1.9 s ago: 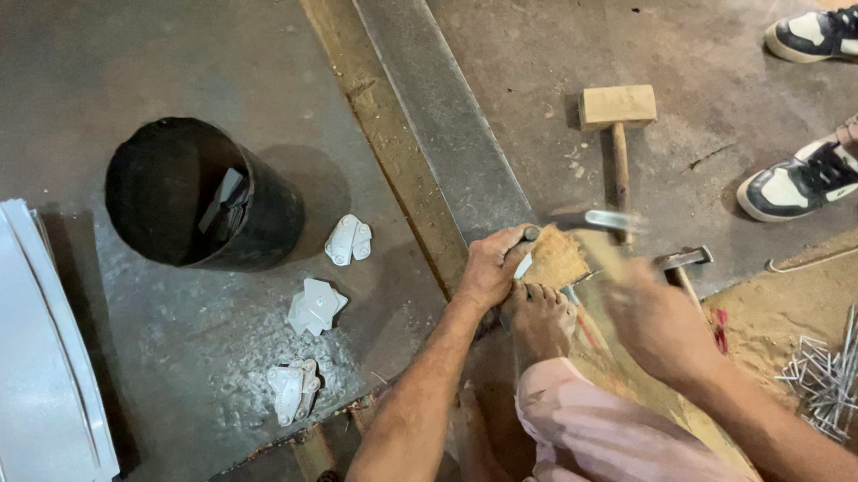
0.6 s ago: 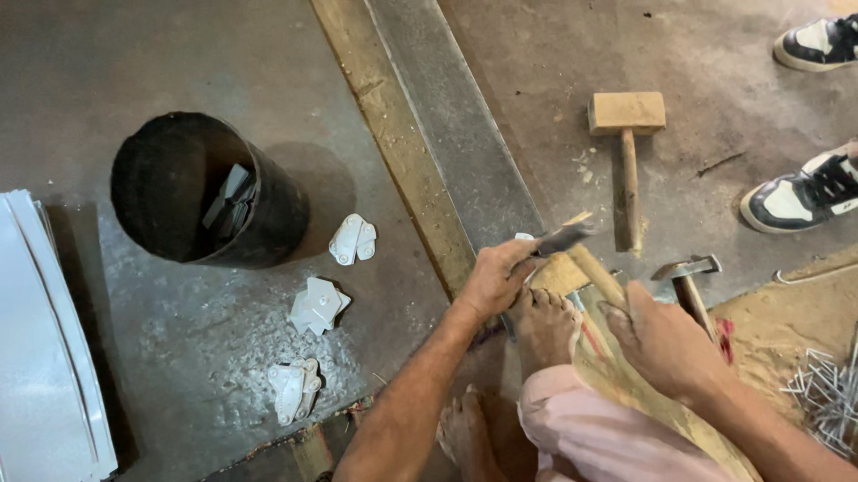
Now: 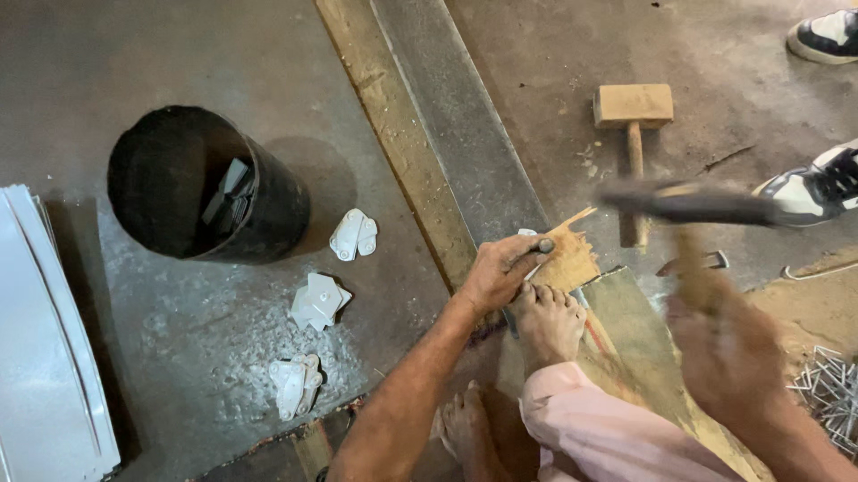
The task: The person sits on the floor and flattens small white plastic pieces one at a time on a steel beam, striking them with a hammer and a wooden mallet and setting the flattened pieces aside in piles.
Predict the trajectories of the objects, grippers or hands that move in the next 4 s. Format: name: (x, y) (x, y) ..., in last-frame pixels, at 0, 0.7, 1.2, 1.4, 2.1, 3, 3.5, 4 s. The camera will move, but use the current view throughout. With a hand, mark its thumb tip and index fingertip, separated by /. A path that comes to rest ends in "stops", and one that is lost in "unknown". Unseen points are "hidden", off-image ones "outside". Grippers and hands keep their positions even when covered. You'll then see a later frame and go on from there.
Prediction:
hammer with pale wooden handle: (689, 244) (604, 281) (718, 242) (667, 261) (595, 286) (557, 288) (619, 262) (599, 259)
small dark steel punch: (540, 249) (541, 258) (526, 237) (531, 242) (495, 235) (511, 237) (523, 241) (519, 242)
small white angular plate: (528, 241) (528, 240) (526, 266) (528, 269) (514, 258) (520, 263) (521, 256) (517, 254)
left hand: (546, 255)/(549, 241) (545, 272)/(552, 253) (528, 246)/(533, 231) (531, 251)/(535, 234) (512, 249)/(500, 229) (522, 244)/(524, 230) (527, 248)/(530, 232) (529, 250)/(524, 227)
right hand: (683, 314)/(682, 310) (625, 329)/(640, 319) (676, 303)/(683, 315) (617, 313)/(623, 312) (611, 332)/(634, 329) (587, 334)/(605, 324) (639, 310)/(663, 306) (625, 310)/(646, 301)

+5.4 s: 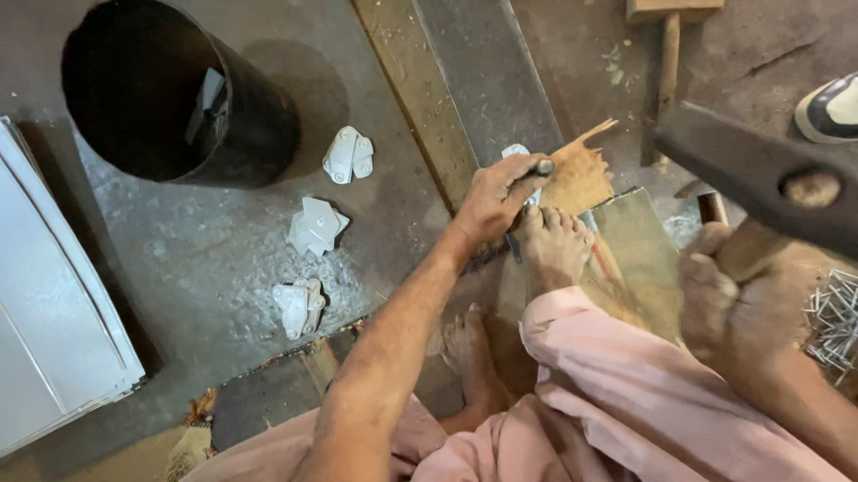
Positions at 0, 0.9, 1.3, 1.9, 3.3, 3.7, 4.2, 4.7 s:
hammer with pale wooden handle: (764, 221) (761, 233) (781, 236) hidden (653, 244) (646, 230) stops
small dark steel punch: (539, 169) (547, 180) (549, 184) (526, 174) (498, 159) (493, 141) (476, 173) hidden
splintered plywood scrap: (576, 178) (576, 178) (576, 178) (576, 178) (576, 178) (590, 175) (789, 198) (789, 198)
small white angular plate: (523, 169) (519, 158) (521, 159) (528, 177) (522, 180) (517, 127) (507, 163) (522, 182)
left hand: (539, 178)/(544, 160) (544, 191)/(551, 168) (544, 196)/(551, 177) (533, 181)/(533, 164) (513, 167)/(512, 148) (492, 142)/(492, 135) (495, 175)/(493, 158) (414, 378)/(412, 360)
right hand: (681, 253)/(686, 258) (665, 277)/(657, 258) (673, 260)/(684, 258) (634, 14)/(641, 13) (666, 269)/(695, 260) (616, 182)/(615, 183) (703, 240)/(683, 240) (838, 182)/(841, 173)

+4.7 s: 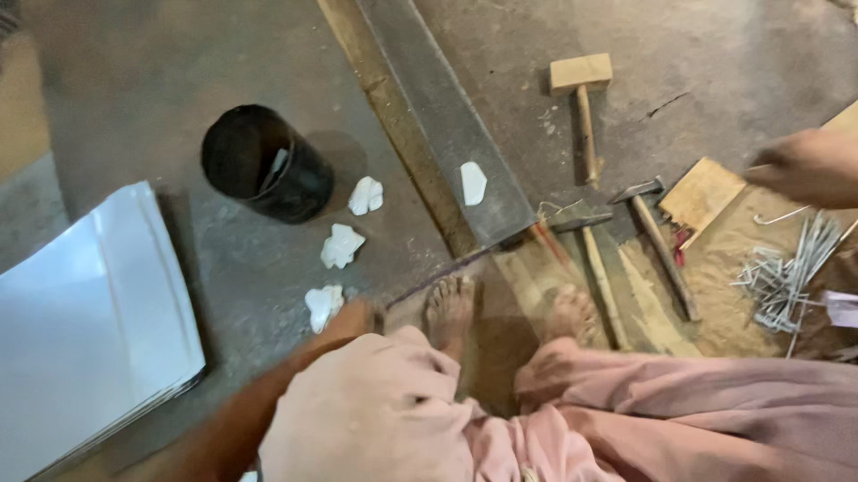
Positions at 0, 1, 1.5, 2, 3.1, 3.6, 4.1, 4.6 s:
hammer with dark brown handle: (656, 238) (559, 202) (535, 203) (544, 211) (573, 227) (552, 223) (538, 226) (541, 224)
small white angular plate: (472, 183) (480, 185) (479, 185) (473, 180) (388, 229) stops
small white angular plate: hidden hidden hidden (364, 201) (375, 194) (403, 183) (479, 209) (478, 207)
left hand: (402, 337)/(402, 326) (492, 219)/(487, 221) (499, 210)/(489, 209) (493, 184)/(474, 181) (385, 216)/(369, 203) (413, 209)/(408, 206) (482, 232)/(471, 219) (482, 236)/(485, 245)
right hand: (735, 177)/(743, 174) (584, 250)/(591, 231) (569, 248)/(580, 228) (571, 257)/(579, 236) (596, 277)/(609, 263) (575, 271)/(586, 266) (581, 261)/(589, 252) (576, 261)/(587, 257)

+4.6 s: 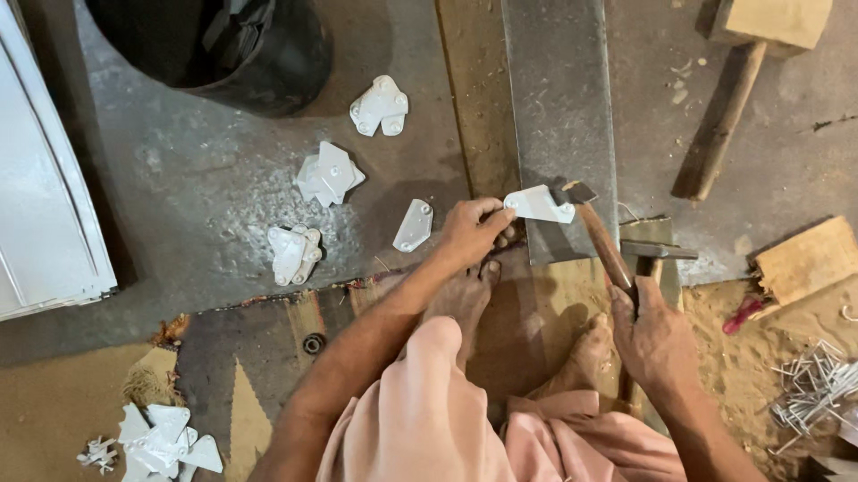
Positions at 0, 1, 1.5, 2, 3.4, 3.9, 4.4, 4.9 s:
hammer with dark brown handle: (597, 232) (621, 238) (619, 238) (618, 243) (613, 246) (616, 242) (597, 226) (583, 220)
small white angular plate: (539, 205) (545, 202) (408, 229) stops
small white angular plate: (378, 104) (378, 104) (378, 104) (378, 104) (388, 104) (525, 193) (542, 193) (548, 193)
left hand: (514, 212)/(511, 218) (516, 202)/(508, 204) (399, 226)/(387, 229) (379, 187)/(389, 169) (384, 127)/(370, 98) (499, 203)/(508, 153) (530, 199)/(513, 169) (525, 201)/(514, 206)
right hand: (617, 291)/(628, 284) (643, 302)/(656, 297) (634, 297)/(649, 294) (628, 304)/(642, 301) (622, 307)/(632, 309) (625, 302)/(633, 299) (610, 281)/(631, 283) (609, 276)/(625, 270)

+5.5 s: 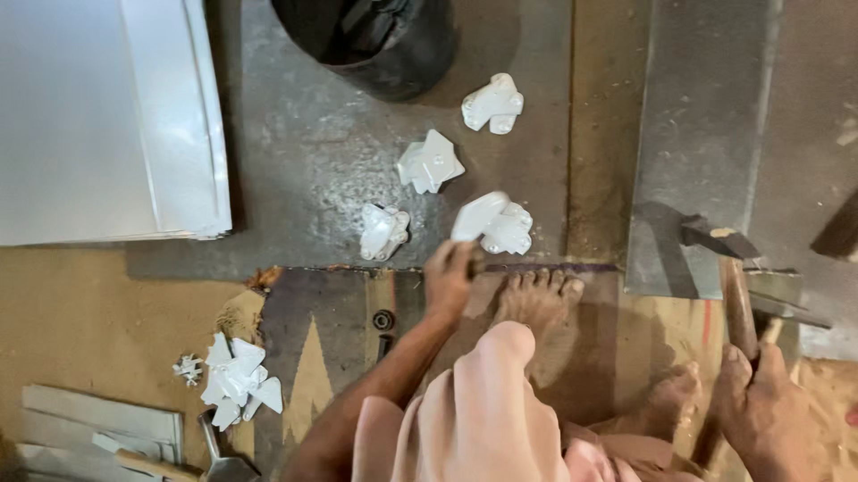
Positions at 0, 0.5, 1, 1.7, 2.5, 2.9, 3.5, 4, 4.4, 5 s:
hammer with dark brown handle: (733, 284) (726, 281) (722, 283) (718, 283) (720, 253) (702, 277) (726, 293) (719, 293) (711, 300) (702, 300)
small white angular plate: (479, 217) (437, 241) (437, 241) (437, 241) (437, 241) (437, 241) (441, 232) (503, 189) (518, 193) (506, 191)
small white angular plate: (491, 102) (491, 102) (496, 100) (492, 99) (658, 218) (658, 218) (518, 190) (518, 190) (518, 190) hidden
left hand: (466, 246)/(475, 254) (470, 169)/(455, 161) (482, 124)/(469, 98) (475, 110)/(472, 94) (621, 222)/(608, 196) (616, 220)/(608, 203) (446, 251)/(428, 229) (490, 191)/(497, 181) (499, 183)/(506, 177) (473, 121)/(463, 98)
right hand: (730, 353)/(752, 359) (721, 343)/(739, 349) (710, 347)/(729, 357) (706, 347)/(724, 360) (722, 324)/(744, 330) (721, 348)/(743, 354) (729, 363)/(756, 375) (715, 357)/(735, 366) (709, 360)/(728, 371) (699, 364)/(722, 368)

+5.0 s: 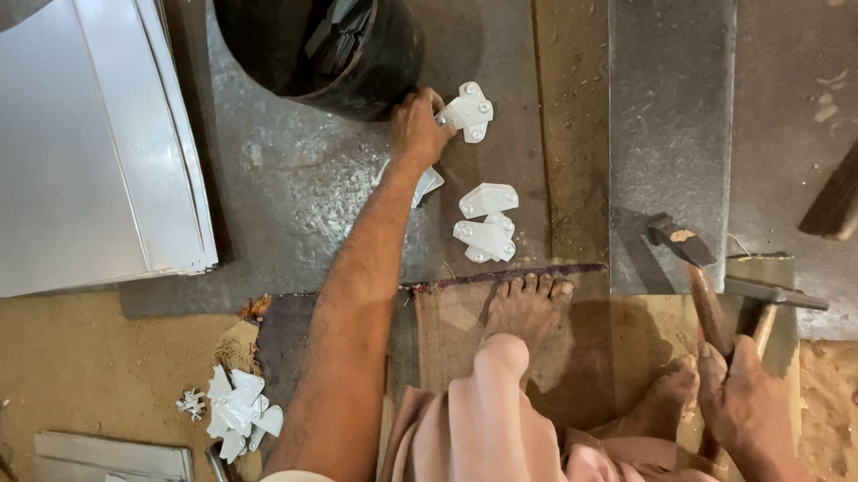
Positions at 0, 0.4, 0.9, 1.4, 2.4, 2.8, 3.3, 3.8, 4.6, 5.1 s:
hammer with dark brown handle: (701, 288) (705, 280) (770, 270) (728, 272) (700, 236) (708, 238) (742, 277) (742, 272) (725, 275) (721, 279)
small white angular plate: (464, 111) (465, 113) (622, 211) (627, 210) (636, 208) (643, 211) (525, 209) (484, 234) stops
small white angular plate: (475, 131) (475, 131) (475, 131) (475, 131) (475, 131) (475, 131) (475, 131) (475, 131) (482, 98) (575, 158)
left hand: (452, 129)/(440, 107) (456, 124)/(450, 109) (602, 207)/(600, 206) (595, 213)/(592, 191) (600, 212)/(590, 219) (608, 210)/(594, 208) (495, 232)/(497, 235) (463, 257)/(469, 266) (483, 96)/(468, 87) (556, 153)/(558, 147)
right hand: (704, 354)/(728, 356) (706, 355)/(732, 344) (734, 344)/(738, 347) (721, 328)/(750, 335) (719, 320)/(752, 327) (717, 310)/(747, 309) (739, 348)/(769, 360) (730, 332)/(756, 347) (715, 340)/(744, 342) (715, 339)/(740, 350)

